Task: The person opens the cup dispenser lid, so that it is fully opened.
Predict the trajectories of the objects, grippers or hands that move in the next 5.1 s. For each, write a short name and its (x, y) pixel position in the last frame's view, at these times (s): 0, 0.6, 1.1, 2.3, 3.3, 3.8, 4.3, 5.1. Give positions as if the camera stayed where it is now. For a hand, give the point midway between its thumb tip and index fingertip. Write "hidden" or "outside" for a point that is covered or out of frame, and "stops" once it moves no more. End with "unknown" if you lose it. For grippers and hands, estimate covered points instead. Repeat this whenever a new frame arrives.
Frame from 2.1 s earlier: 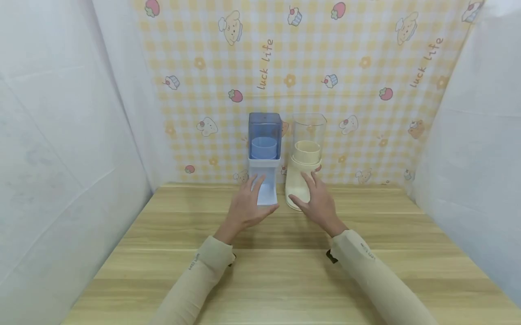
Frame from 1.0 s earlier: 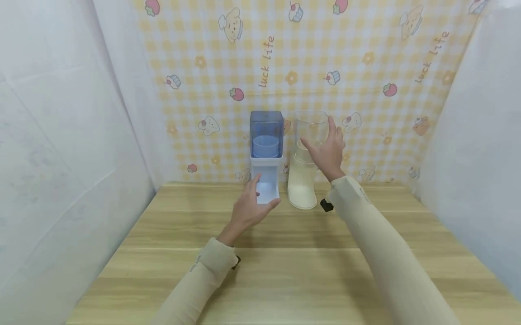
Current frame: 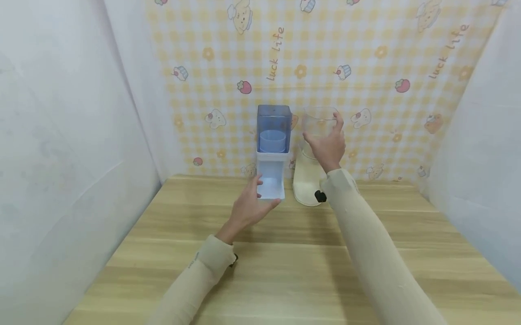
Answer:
cream cup dispenser body: (310, 170) (310, 170) (308, 176) (303, 199) (299, 225) stops
clear plastic dispenser lid: (318, 132) (319, 132) (319, 138) (316, 158) (312, 180) stops
left hand: (268, 186) (268, 184) (268, 184) (272, 192) (284, 201) (286, 204) (290, 204) (291, 205)
right hand: (317, 121) (320, 122) (320, 124) (324, 147) (328, 170) (324, 168) (318, 174) (317, 177)

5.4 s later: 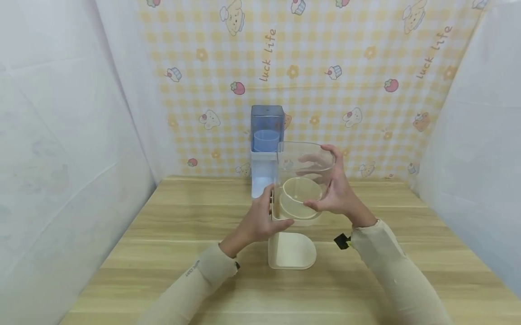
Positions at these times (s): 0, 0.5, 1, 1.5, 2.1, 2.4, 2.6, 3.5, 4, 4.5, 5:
clear plastic dispenser lid: (304, 178) (304, 178) (306, 177) (306, 176) (307, 175) (311, 167) (318, 159) (374, 154) (391, 166) (385, 180) (381, 194)
left hand: (285, 202) (283, 202) (283, 203) (284, 204) (285, 204) (285, 204) (286, 204) (277, 201) (278, 199) (275, 197) (271, 190)
right hand: (309, 175) (307, 170) (310, 170) (313, 165) (314, 164) (319, 155) (333, 145) (396, 138) (413, 157) (403, 170) (394, 184)

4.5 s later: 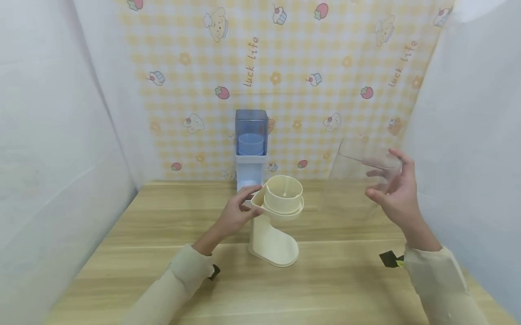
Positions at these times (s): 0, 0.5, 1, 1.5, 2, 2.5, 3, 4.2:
cream cup dispenser body: (276, 219) (273, 218) (271, 214) (271, 212) (273, 211) (275, 210) (281, 209) (290, 207)
clear plastic dispenser lid: (361, 178) (358, 191) (357, 196) (353, 203) (347, 207) (345, 212) (341, 219) (338, 218)
left hand: (259, 198) (255, 191) (249, 189) (249, 187) (256, 190) (263, 190) (276, 186) (288, 186)
right hand: (376, 168) (370, 182) (368, 189) (367, 197) (361, 203) (358, 208) (353, 214) (349, 214)

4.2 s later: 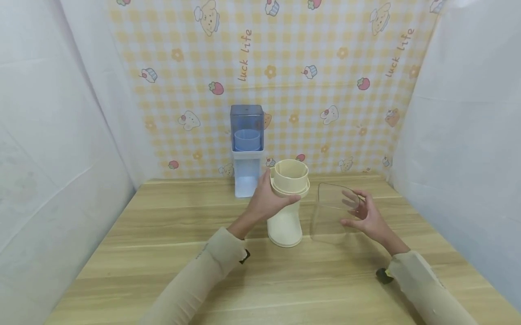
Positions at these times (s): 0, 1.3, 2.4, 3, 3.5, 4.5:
cream cup dispenser body: (287, 202) (290, 197) (289, 189) (288, 185) (289, 184) (288, 178)
clear plastic dispenser lid: (335, 212) (331, 206) (326, 200) (324, 196) (322, 193) (318, 186)
left hand: (285, 181) (286, 180) (287, 174) (286, 171) (285, 169) (284, 164)
right hand: (347, 208) (343, 202) (338, 194) (336, 188) (335, 186) (330, 178)

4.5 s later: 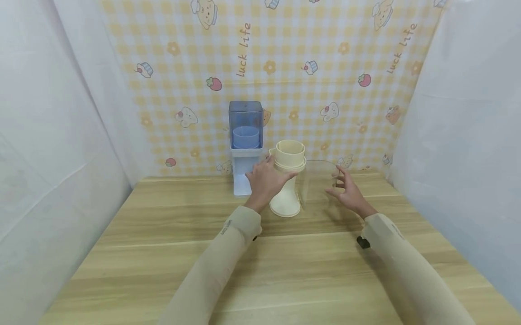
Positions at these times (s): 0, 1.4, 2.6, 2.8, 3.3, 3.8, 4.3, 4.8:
cream cup dispenser body: (287, 177) (285, 169) (284, 164) stops
clear plastic dispenser lid: (318, 185) (317, 178) (315, 172) stops
left hand: (284, 162) (281, 155) (278, 148) (277, 148) (277, 147) (278, 147) (276, 148) (275, 160)
right hand: (330, 177) (327, 171) (324, 166) stops

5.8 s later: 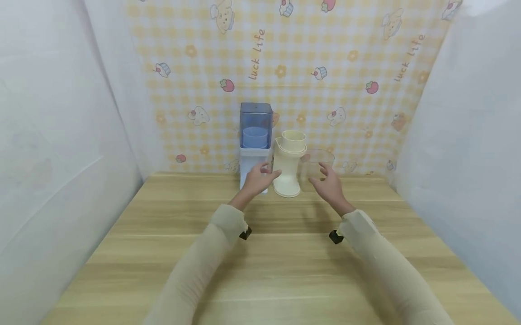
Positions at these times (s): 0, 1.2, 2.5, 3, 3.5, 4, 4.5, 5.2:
left hand: (272, 166) (256, 164) (236, 167) (237, 167) (234, 168) (226, 168) (228, 173) (231, 175)
right hand: (312, 168) (277, 158) (265, 143) (264, 134) (262, 129) (256, 120) (247, 119) (244, 118)

